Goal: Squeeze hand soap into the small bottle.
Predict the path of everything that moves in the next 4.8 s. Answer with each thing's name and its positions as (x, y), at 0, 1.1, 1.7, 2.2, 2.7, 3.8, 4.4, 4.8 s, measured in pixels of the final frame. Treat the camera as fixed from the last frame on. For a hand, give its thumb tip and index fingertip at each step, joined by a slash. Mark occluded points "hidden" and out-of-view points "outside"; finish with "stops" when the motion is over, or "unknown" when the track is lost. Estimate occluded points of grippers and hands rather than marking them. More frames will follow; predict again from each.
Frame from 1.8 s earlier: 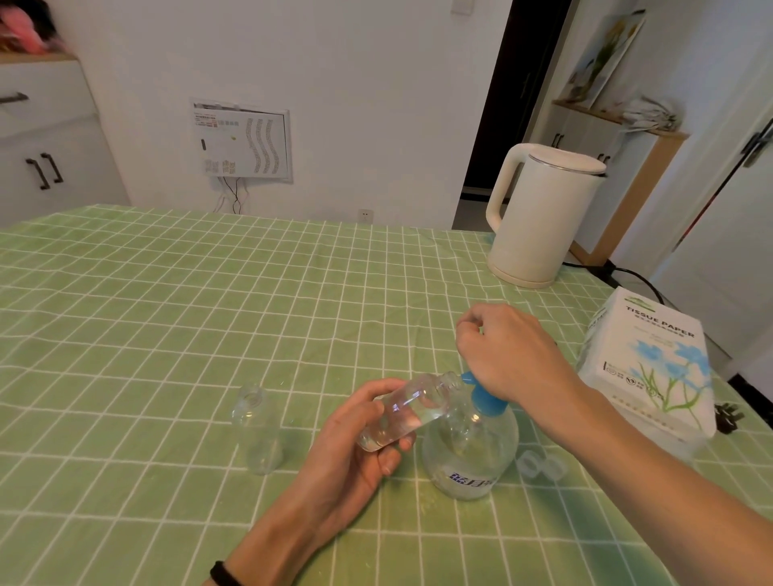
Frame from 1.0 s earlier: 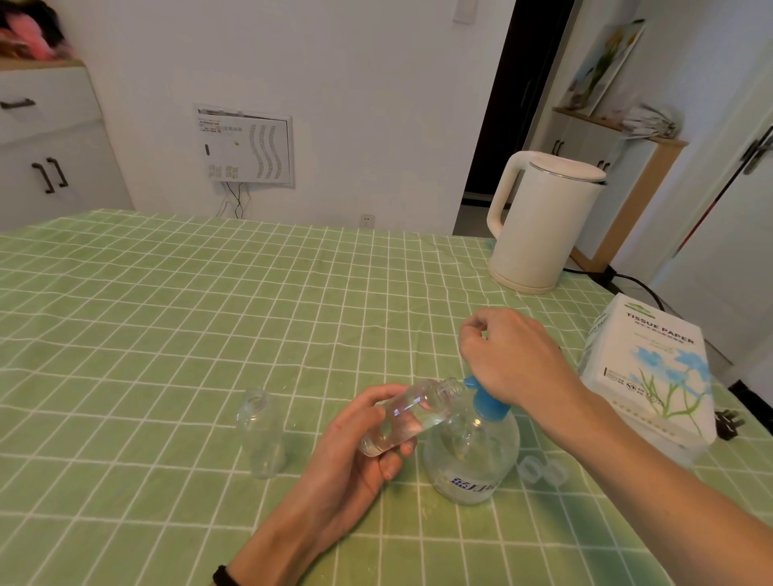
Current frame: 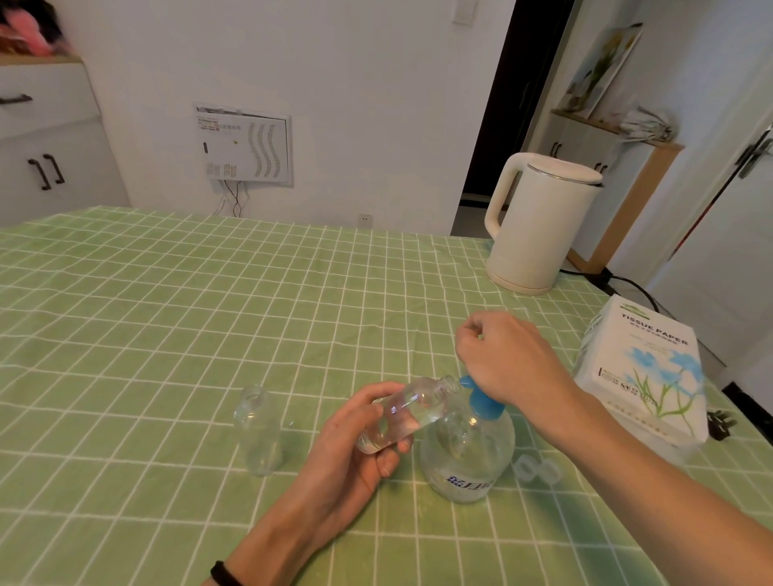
small clear plastic bottle: (406, 413) (404, 415) (405, 416) (405, 415) (405, 415) (405, 414) (388, 397) (394, 406)
left hand: (390, 411)/(411, 392) (394, 411)/(411, 394) (398, 414)/(411, 394) (392, 412)/(410, 394) (397, 413)/(413, 395) (390, 414)/(411, 395) (388, 437)/(395, 382) (411, 451)/(397, 365)
right hand: (468, 329)/(467, 351) (468, 320)/(461, 333) (467, 321)/(458, 333) (469, 322)/(460, 336) (470, 325)/(463, 342) (471, 328)/(469, 353) (470, 318)/(460, 336) (465, 322)/(460, 336)

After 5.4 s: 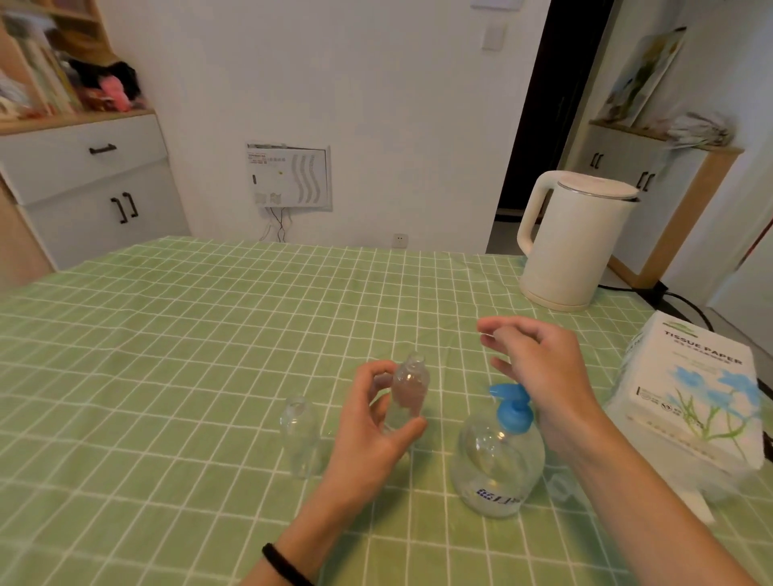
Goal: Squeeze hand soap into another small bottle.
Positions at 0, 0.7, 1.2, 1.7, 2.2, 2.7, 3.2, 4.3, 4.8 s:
small clear plastic bottle: (407, 400) (408, 377) (410, 372) stops
small clear plastic bottle: (301, 437) (301, 437) (301, 437) (305, 430) (432, 415) (438, 418) (435, 420) (426, 417) (427, 417)
left hand: (425, 422)/(405, 372) (425, 408)/(408, 357) (334, 488)/(312, 455) (328, 447)/(310, 410) (446, 450)/(430, 397) (442, 434)/(429, 400) (439, 440)/(427, 403) stops
right hand: (499, 332)/(476, 322) (524, 342)/(503, 328) (519, 314)/(500, 311) (500, 307)/(488, 323) (495, 307)/(481, 328) (502, 329)/(487, 342) (498, 336)/(480, 348) (496, 349)/(475, 356) (496, 352)/(475, 357)

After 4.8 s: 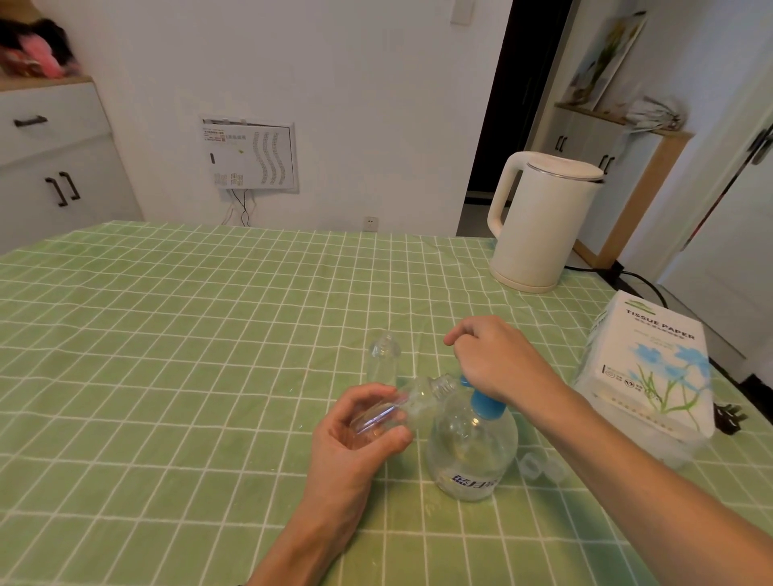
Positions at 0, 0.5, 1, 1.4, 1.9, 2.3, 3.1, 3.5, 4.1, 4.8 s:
small clear plastic bottle: (401, 408) (400, 411) (401, 410) (399, 411) (402, 411) (401, 410) (405, 411) (403, 410) (416, 396) (407, 389)
left hand: (414, 435)/(395, 392) (413, 438)/(394, 395) (414, 442)/(396, 396) (415, 442)/(396, 397) (416, 440)/(400, 393) (414, 437)/(397, 392) (420, 439)/(398, 393) (415, 438)/(397, 392) (419, 416)/(409, 368) (382, 403)/(391, 361)
right hand: (469, 338)/(448, 344) (469, 337)/(449, 345) (470, 337)/(453, 342) (470, 331)/(450, 337) (471, 330)/(453, 334) (470, 340)/(453, 345) (472, 332)/(456, 334) (469, 340)/(452, 344) (473, 336)/(454, 342) (458, 320)/(444, 338)

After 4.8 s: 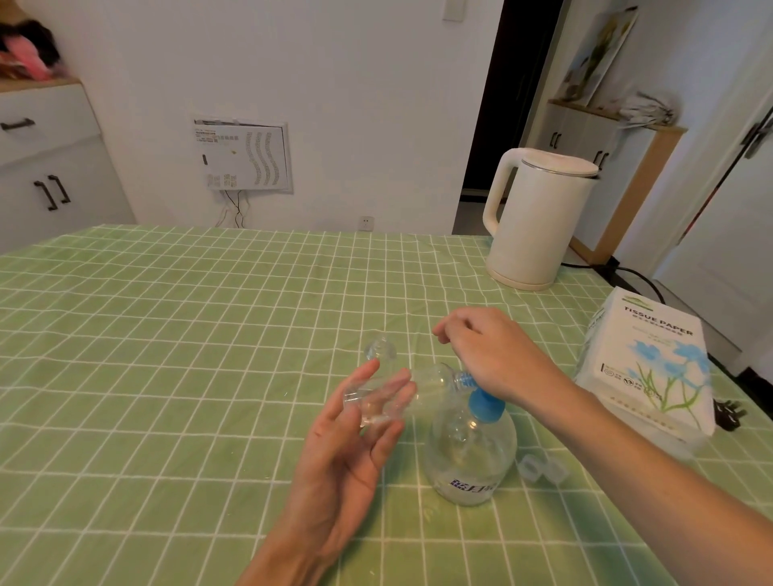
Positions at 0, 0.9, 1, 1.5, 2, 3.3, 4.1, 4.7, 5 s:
small clear plastic bottle: (402, 394) (400, 408) stops
left hand: (376, 409)/(386, 364) (381, 422)/(384, 394) (382, 423)/(385, 392) (376, 441)/(379, 392) stops
right hand: (454, 320)/(440, 339) (457, 341)/(443, 351) (456, 342)/(442, 352) (456, 341)/(442, 354) (452, 330)/(445, 321) (453, 326)/(455, 307) (451, 329)/(451, 323) (451, 324)/(451, 315) (452, 333)/(448, 331)

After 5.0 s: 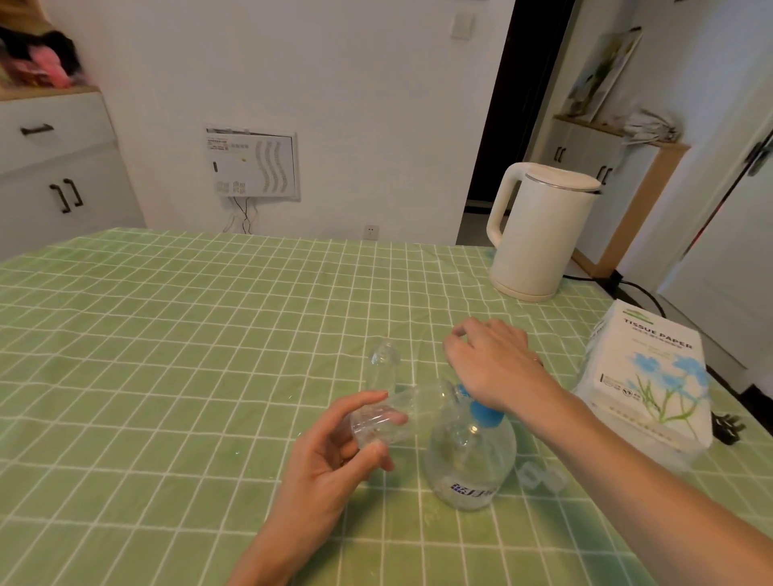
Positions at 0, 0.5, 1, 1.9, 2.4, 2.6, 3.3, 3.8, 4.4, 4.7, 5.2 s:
left hand: (381, 447)/(385, 397) (382, 447)/(383, 397) (384, 448)/(386, 393) (385, 449)/(387, 398) (386, 453)/(389, 402) (386, 459)/(388, 405) (386, 462)/(380, 407) (386, 459)/(382, 406) stops

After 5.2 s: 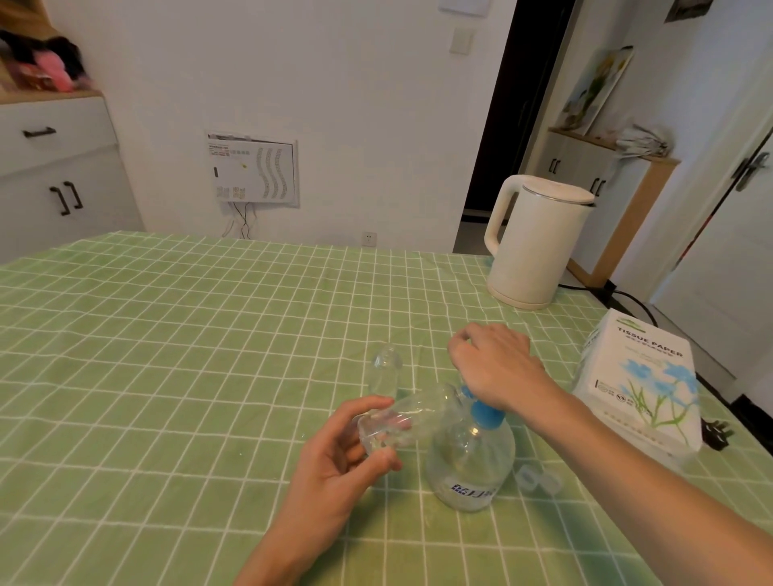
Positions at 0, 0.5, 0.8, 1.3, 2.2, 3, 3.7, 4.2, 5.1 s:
right hand: (459, 342)/(453, 351) (458, 341)/(455, 329) (466, 345)/(462, 364) (467, 340)/(467, 363) (468, 333)/(468, 356) (463, 352)/(469, 367) stops

